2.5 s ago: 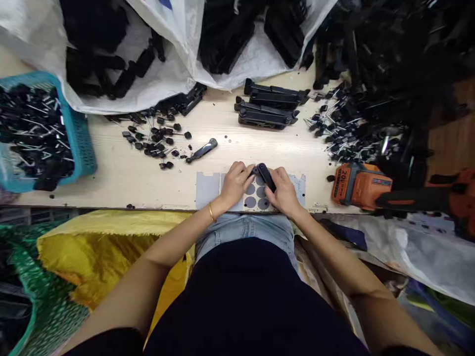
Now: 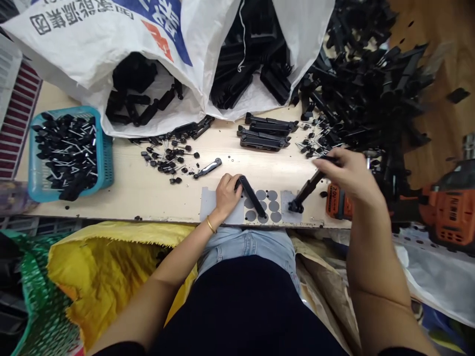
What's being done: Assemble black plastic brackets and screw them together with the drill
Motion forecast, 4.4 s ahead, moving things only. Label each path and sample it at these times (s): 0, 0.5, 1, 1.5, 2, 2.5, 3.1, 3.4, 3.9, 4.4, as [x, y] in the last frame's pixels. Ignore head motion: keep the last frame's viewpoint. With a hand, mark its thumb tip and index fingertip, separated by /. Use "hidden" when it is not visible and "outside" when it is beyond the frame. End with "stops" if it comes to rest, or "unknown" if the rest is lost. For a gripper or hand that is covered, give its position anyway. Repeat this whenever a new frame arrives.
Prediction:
black plastic channel bracket body: [252, 197] [254, 196] [257, 195] [259, 209] [261, 212] [262, 192] [251, 181] stops
short black plastic link: [237, 184] [244, 204] [253, 232] [255, 250] [251, 253] [240, 211] [232, 190] [232, 190] [232, 191] [232, 194]
forked black plastic arm: [309, 187] [283, 182] [300, 171] [288, 176] [288, 183] [297, 182] [289, 191] [289, 191] [297, 190] [296, 191]
black knob screw: hidden hidden hidden hidden hidden hidden [321, 152] [291, 175] [270, 187] hidden
small black knob screw: hidden hidden hidden hidden hidden hidden hidden [186, 145] [227, 164] [231, 176]
left hand: [238, 184]/[242, 175] [240, 193]/[249, 176] [257, 200]/[259, 197] [256, 221]/[255, 210] [246, 220]/[253, 217] [254, 191]/[257, 188] [187, 156]/[193, 148] [191, 147]/[189, 145] [232, 167]/[228, 161] [235, 178]/[230, 176]
right hand: [312, 160]/[325, 166] [285, 189]/[293, 188] [280, 178]/[283, 184] [272, 179]/[270, 193] [274, 187]/[273, 200] [285, 189]/[285, 200] [320, 153]/[320, 149] [296, 173]/[297, 172] [273, 189]/[271, 187] [269, 197]/[267, 184]

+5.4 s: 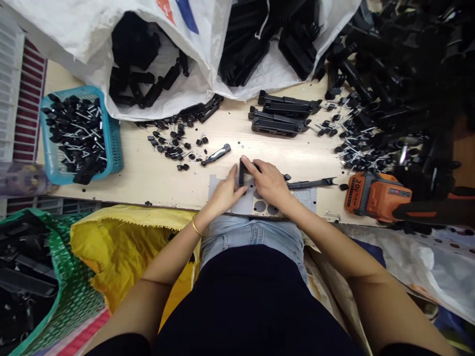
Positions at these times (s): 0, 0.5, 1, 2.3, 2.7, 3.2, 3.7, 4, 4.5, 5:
black plastic channel bracket body: [254, 167] [255, 164] [255, 165] [272, 197] [262, 205] [264, 208] [262, 203] [263, 205] [262, 201] [259, 179]
short black plastic link: [241, 175] [245, 173] [248, 172] [276, 232] [267, 234] [270, 239] [266, 233] [270, 235] [266, 229] [225, 191]
forked black plastic arm: [308, 184] [308, 184] [308, 184] [312, 157] [301, 161] [298, 162] [300, 159] [291, 151] [293, 153] [294, 164]
left hand: [245, 188]/[236, 164] [248, 183]/[240, 162] [248, 180]/[236, 160] [280, 206]/[271, 213] [267, 180]/[281, 200] [266, 182]/[276, 204] [260, 179]/[276, 194] [263, 176]/[278, 191] [263, 175]/[276, 188] [258, 185]/[262, 157]
right hand: [254, 177]/[240, 158] [258, 173]/[243, 157] [255, 174]/[244, 159] [298, 160]/[286, 177] [290, 163]/[280, 178] [283, 165]/[274, 183] [286, 162]/[275, 178] [278, 157]/[273, 178] [284, 154]/[276, 174] [295, 167]/[303, 159]

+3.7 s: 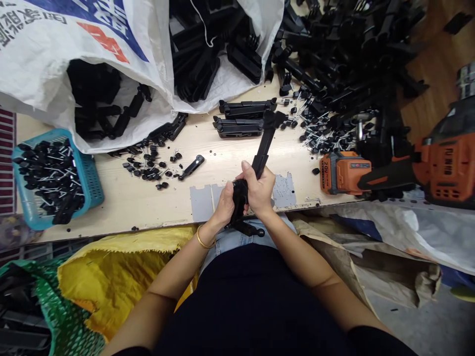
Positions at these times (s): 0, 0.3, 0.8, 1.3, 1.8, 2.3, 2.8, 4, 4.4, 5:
black plastic channel bracket body: [239, 202] [239, 203] [238, 200] [236, 179] [237, 252] [231, 219] [241, 167] [239, 142] stops
short black plastic link: [250, 229] [253, 230] [249, 226] [206, 198] hidden hidden hidden hidden hidden hidden
forked black plastic arm: [262, 153] [251, 148] [256, 149] [263, 159] [255, 251] [250, 220] [259, 164] hidden hidden hidden
black plastic channel bracket body: hidden hidden hidden hidden hidden hidden hidden [271, 126] [263, 175] [252, 177]
short black plastic link: hidden hidden hidden hidden hidden hidden [173, 123] [159, 129] [176, 147] [236, 178]
left hand: [228, 179]/[252, 190] [229, 176]/[252, 186] [228, 175]/[250, 184] [235, 185]/[231, 158] [233, 260]/[246, 229] [226, 243]/[234, 204] [254, 175]/[252, 157] [159, 134]/[155, 123] [180, 151]/[179, 146] [239, 179]/[237, 176]
right hand: [244, 159]/[242, 175] [234, 155]/[239, 176] [242, 152]/[243, 171] [258, 161]/[268, 152] [249, 265]/[269, 256] [252, 201]/[235, 209] [252, 116]/[255, 104] [290, 125]/[291, 123] [282, 183]/[282, 181] [253, 184]/[246, 169]

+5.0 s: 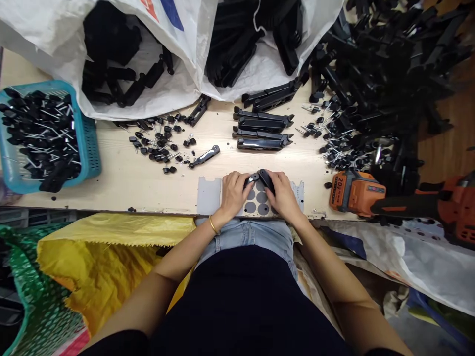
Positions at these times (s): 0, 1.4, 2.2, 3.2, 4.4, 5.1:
black plastic channel bracket body: [266, 181] [266, 183] [267, 182] [256, 185] [262, 194] [267, 203]
short black plastic link: [251, 179] [253, 176] [255, 176] [234, 177] [251, 239] [252, 245]
forked black plastic arm: hidden hidden hidden [342, 133] [309, 159] [310, 161]
left hand: [253, 181]/[251, 177] [257, 175]/[262, 167] [256, 175]/[263, 169] [235, 178]/[238, 161] [254, 203]/[252, 199] [265, 210]/[266, 213]
right hand: [267, 188]/[262, 171] [266, 191]/[261, 167] [263, 188]/[261, 170] [340, 158]/[341, 155] [276, 173]/[268, 186] [276, 179]/[276, 193]

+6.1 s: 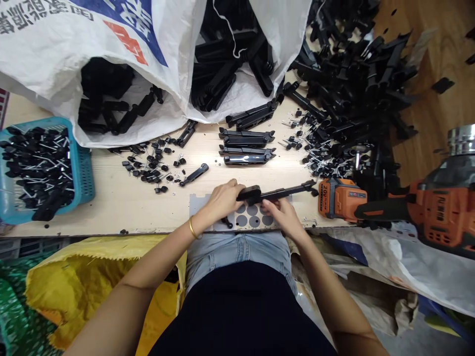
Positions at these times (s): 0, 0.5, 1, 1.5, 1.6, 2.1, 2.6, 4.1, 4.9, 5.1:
black plastic channel bracket body: [248, 194] [250, 191] [250, 188] [246, 181] stops
short black plastic link: [227, 222] [223, 219] [222, 209] [224, 194] [224, 194] [224, 194] [224, 194] [224, 196] [221, 194] [221, 199]
forked black plastic arm: [287, 192] [281, 187] [277, 192] [277, 192] [277, 192] [277, 192] [284, 193] [293, 195] [287, 194] [288, 193]
black knob screw: hidden hidden hidden [314, 149] [304, 163] [274, 183] [266, 183] hidden hidden hidden
small black knob screw: hidden hidden hidden [179, 160] [177, 161] [202, 175] [216, 174] hidden hidden hidden
left hand: [241, 199]/[243, 194] [250, 198]/[248, 187] [254, 194]/[254, 182] [185, 165]/[185, 155] [178, 165]/[177, 156] [200, 178]/[206, 171] [216, 177]/[222, 174] [222, 176]/[228, 176] [223, 183]/[224, 167] [231, 188]/[231, 176]
right hand: [263, 201]/[265, 203] [254, 197]/[250, 184] [290, 162]/[288, 156] [313, 152]/[314, 146] [305, 165]/[306, 158] [277, 184]/[273, 180] [266, 185]/[261, 178] [268, 192]/[265, 178] [264, 196]/[269, 175] [263, 195]/[267, 175]

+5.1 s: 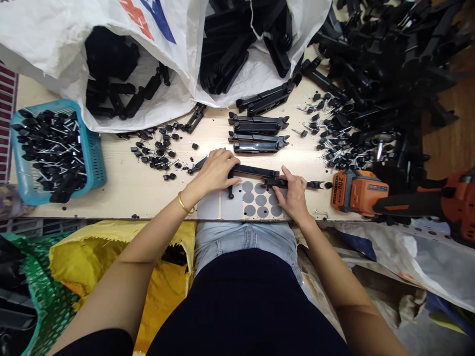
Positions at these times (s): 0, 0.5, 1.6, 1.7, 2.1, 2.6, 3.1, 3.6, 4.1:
black plastic channel bracket body: [255, 172] [264, 187] [266, 195] [269, 198] [261, 205] [258, 211] [274, 187] [264, 183] [241, 206]
short black plastic link: [230, 189] [254, 226] [268, 232] [275, 237] [260, 240] [268, 247] [245, 219] [227, 197] [186, 192]
forked black plastic arm: [304, 184] [310, 167] [319, 162] [316, 160] [323, 166] [312, 159] [330, 161] [317, 162] [261, 211]
left hand: [241, 178]/[241, 165] [263, 194]/[262, 187] [272, 207]/[268, 201] [282, 206]/[278, 200] [270, 188]/[273, 206] [268, 185]/[277, 184] [283, 245]/[279, 178] [258, 193]/[263, 162] [220, 210]/[236, 197]
right hand: [275, 186]/[280, 165] [308, 165]/[289, 168] [291, 161]/[286, 179] [284, 163]/[282, 181] [286, 166]/[275, 183] [276, 166]/[272, 186] [306, 154]/[294, 171] [286, 165]/[285, 165] [265, 217]/[276, 210]

